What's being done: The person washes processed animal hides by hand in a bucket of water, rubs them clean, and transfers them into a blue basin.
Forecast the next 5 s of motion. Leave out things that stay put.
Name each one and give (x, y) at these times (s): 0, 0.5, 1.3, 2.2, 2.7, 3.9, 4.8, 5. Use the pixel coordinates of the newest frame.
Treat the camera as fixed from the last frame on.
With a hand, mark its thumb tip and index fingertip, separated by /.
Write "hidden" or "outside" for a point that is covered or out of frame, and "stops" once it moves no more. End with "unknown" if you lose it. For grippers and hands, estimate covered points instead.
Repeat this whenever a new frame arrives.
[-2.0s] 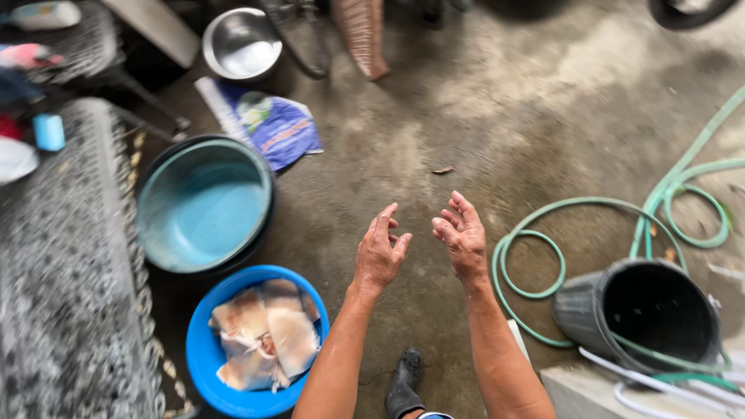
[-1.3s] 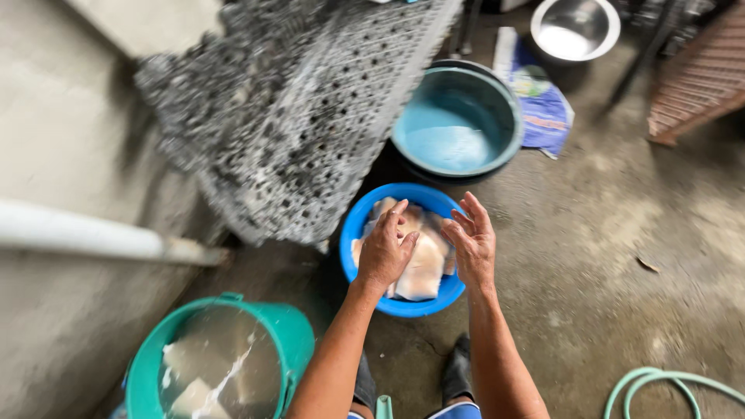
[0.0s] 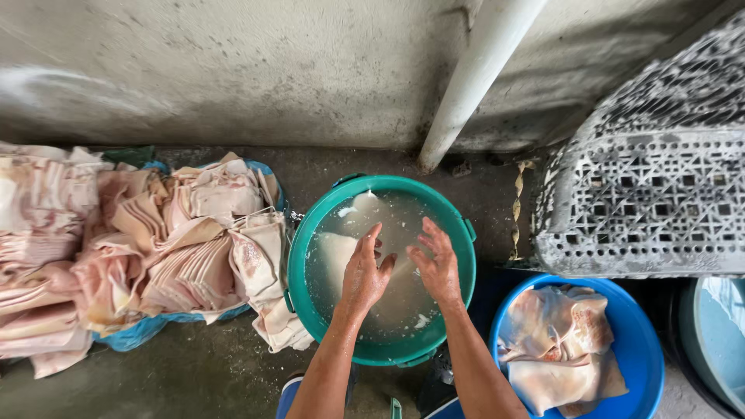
square pale hide with a red line: (402, 291) (402, 291) (372, 275) (389, 257) (370, 263) (366, 286) (369, 293) (371, 290)
left hand: (394, 258)/(378, 223) (370, 292)/(370, 268) (364, 289)/(365, 271) (366, 281)/(357, 256) (366, 269)/(349, 245) (363, 282)/(375, 268) (355, 312)/(365, 286) (356, 313)/(361, 292)
right hand: (409, 248)/(425, 220) (402, 271)/(388, 252) (381, 288)/(383, 272) (402, 244)/(417, 235) (381, 247)/(386, 243) (371, 275)/(375, 278) (373, 295)/(377, 297) (372, 297)/(372, 298)

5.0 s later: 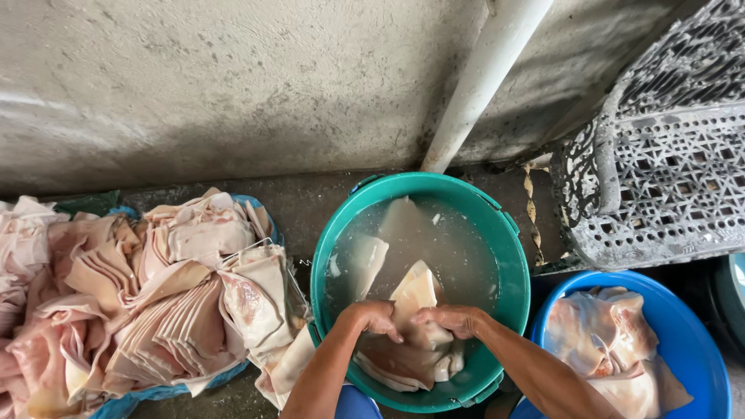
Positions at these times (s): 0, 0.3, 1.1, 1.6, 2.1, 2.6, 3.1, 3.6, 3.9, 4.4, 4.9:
square pale hide with a red line: (412, 308) (413, 306) (383, 282) (394, 298) (395, 287) (409, 287) (410, 263) (406, 240) (411, 254) (395, 263) (402, 267)
left hand: (398, 340)/(396, 313) (394, 340)/(387, 329) (362, 250)/(382, 253) (366, 254)/(389, 258) (369, 252)/(387, 253) (379, 251)/(397, 249) (396, 267)/(397, 261) (385, 250)/(405, 255) (378, 255)/(393, 251) (360, 267)/(384, 265) (368, 264)/(392, 265)
right hand: (415, 317)/(410, 320) (403, 323)/(394, 334) (384, 276)/(397, 246) (380, 291)/(379, 261) (386, 285)/(377, 263) (398, 260)/(393, 246) (409, 245)/(422, 225) (426, 273)/(420, 249) (455, 244)/(446, 241) (380, 302)/(375, 273) (387, 297)/(379, 272)

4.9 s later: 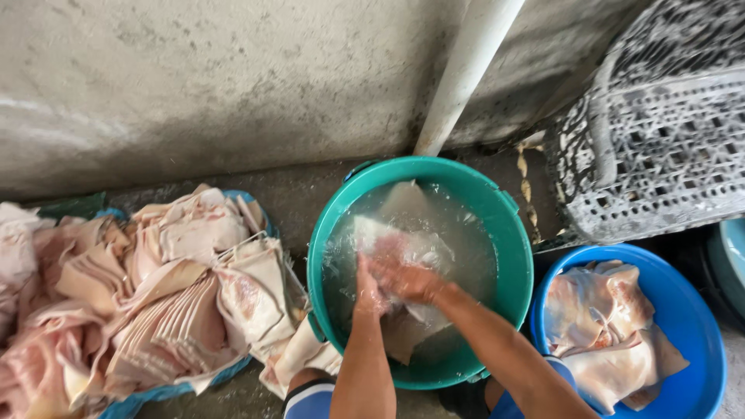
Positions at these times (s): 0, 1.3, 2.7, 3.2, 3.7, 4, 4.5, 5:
square pale hide with a red line: (402, 258) (414, 263) (389, 243) (403, 247) stops
pale pink hide piece: hidden hidden hidden (407, 328) (407, 327) (404, 328) (392, 331) (391, 329)
left hand: (368, 257)/(392, 256) (400, 249)/(404, 244) (356, 256)/(362, 270) (380, 273)/(377, 285) (389, 292)/(366, 265) (387, 292)/(350, 264) (382, 296)/(348, 269) (387, 299)/(351, 268)
right hand: (388, 288)/(379, 264) (439, 237)/(430, 227) (407, 285)/(405, 290) (408, 281)/(404, 281) (401, 274)/(410, 289) (408, 280)/(408, 282) (414, 281)/(411, 287) (407, 287)/(405, 294)

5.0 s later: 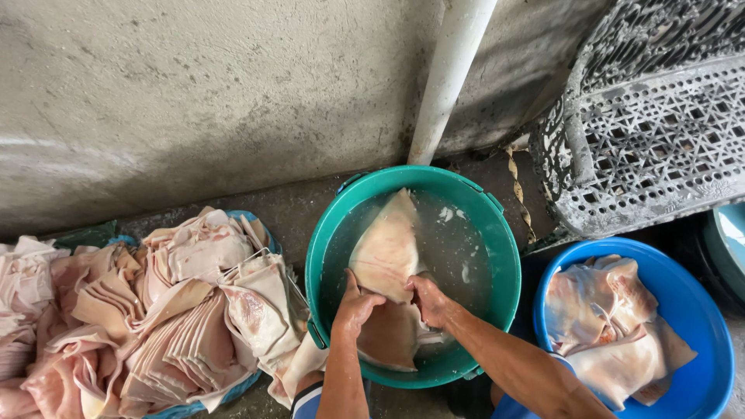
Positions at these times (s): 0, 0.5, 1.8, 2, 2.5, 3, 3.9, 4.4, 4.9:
square pale hide with a red line: (387, 247) (387, 247) (387, 247) (387, 247) (387, 247) (387, 247) (396, 260) (382, 270) (372, 265)
pale pink hide piece: (389, 329) (397, 304) (395, 284) (387, 292) (391, 279) (400, 296) (365, 257) (346, 234) (331, 248)
left hand: (383, 300)/(348, 273) (403, 321)/(378, 274) (374, 257)/(385, 260) (363, 258)/(378, 258) (375, 258)/(367, 261) (393, 313)/(390, 306) (368, 266)/(380, 271) (374, 267)/(368, 265) (359, 263)/(349, 262)
right hand: (402, 287)/(400, 295) (409, 303)/(398, 297) (389, 263)/(402, 255) (381, 280)/(384, 268) (394, 260)/(405, 262) (387, 244)/(388, 241) (406, 222)/(416, 213) (414, 272)/(411, 266) (417, 289)/(416, 276)

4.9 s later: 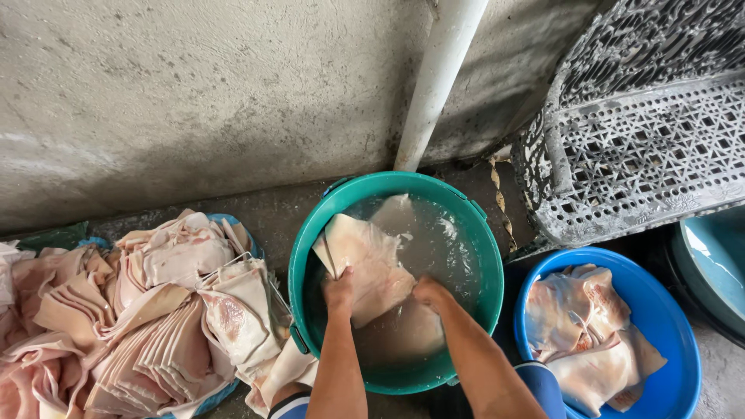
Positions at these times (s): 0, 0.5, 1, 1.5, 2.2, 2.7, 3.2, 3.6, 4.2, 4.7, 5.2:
square pale hide with a red line: (365, 268) (353, 267) (355, 274) (355, 274) (355, 274) (355, 274) (366, 283) (374, 290) (379, 297) (393, 277) hidden
pale pink hide piece: (322, 250) hidden hidden hidden hidden hidden hidden hidden hidden (343, 243) hidden
cream hide piece: (410, 328) (437, 260) (417, 283) (421, 293) (410, 296) (396, 268) (378, 253) (409, 262) (422, 248) (441, 228) (441, 228)
pale hide with red scratches: hidden hidden hidden hidden (432, 269) hidden hidden hidden (427, 249) (411, 216) (389, 281)
left hand: (351, 266)/(341, 265) (380, 257)/(369, 245) (394, 272)/(403, 277) (406, 271)/(412, 276) (404, 282)/(406, 280) (380, 257)/(378, 257) (366, 261)/(376, 259) (363, 258)/(339, 254) (378, 292)/(371, 281) (367, 276)/(363, 269) (346, 254)/(359, 253)
right hand: (408, 292)/(408, 278) (450, 257)/(450, 247) (410, 251)/(428, 226) (412, 286)/(418, 254) (437, 259)/(434, 249) (391, 266)/(396, 251) (374, 279)/(374, 263) (423, 277)/(425, 264) (434, 230)/(438, 220) (424, 245)/(426, 232) (385, 262)/(384, 239)

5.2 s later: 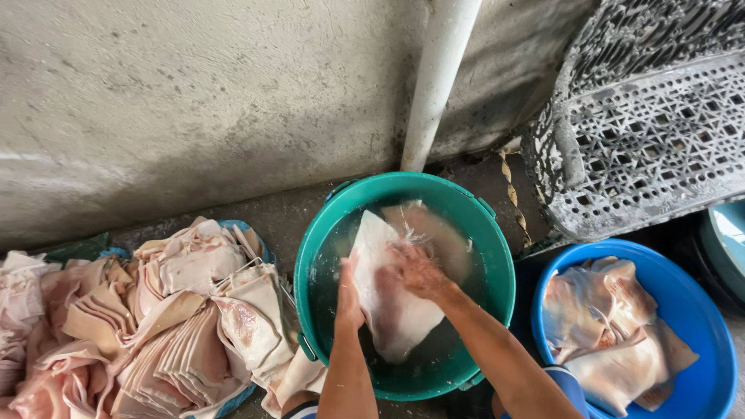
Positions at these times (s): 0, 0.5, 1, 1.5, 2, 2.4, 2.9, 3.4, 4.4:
pale hide with red scratches: (393, 289) (399, 287) (399, 283) (405, 280) (409, 257) (392, 248) (398, 276) (391, 261) (422, 239)
left hand: (349, 263)/(363, 261) (355, 276)/(369, 275) (353, 271)/(373, 266) (345, 273)/(369, 268) (339, 271)/(370, 268) (379, 273)/(383, 267) (375, 276)/(377, 276) (382, 270)/(372, 253) (399, 265)/(395, 251)
right hand: (387, 270)/(386, 247) (390, 264)/(392, 244) (373, 286)/(372, 256) (373, 332)/(370, 290) (406, 278)/(405, 270) (427, 227)/(411, 216) (410, 259)/(414, 252) (410, 267)/(405, 257) (443, 262)/(445, 238)

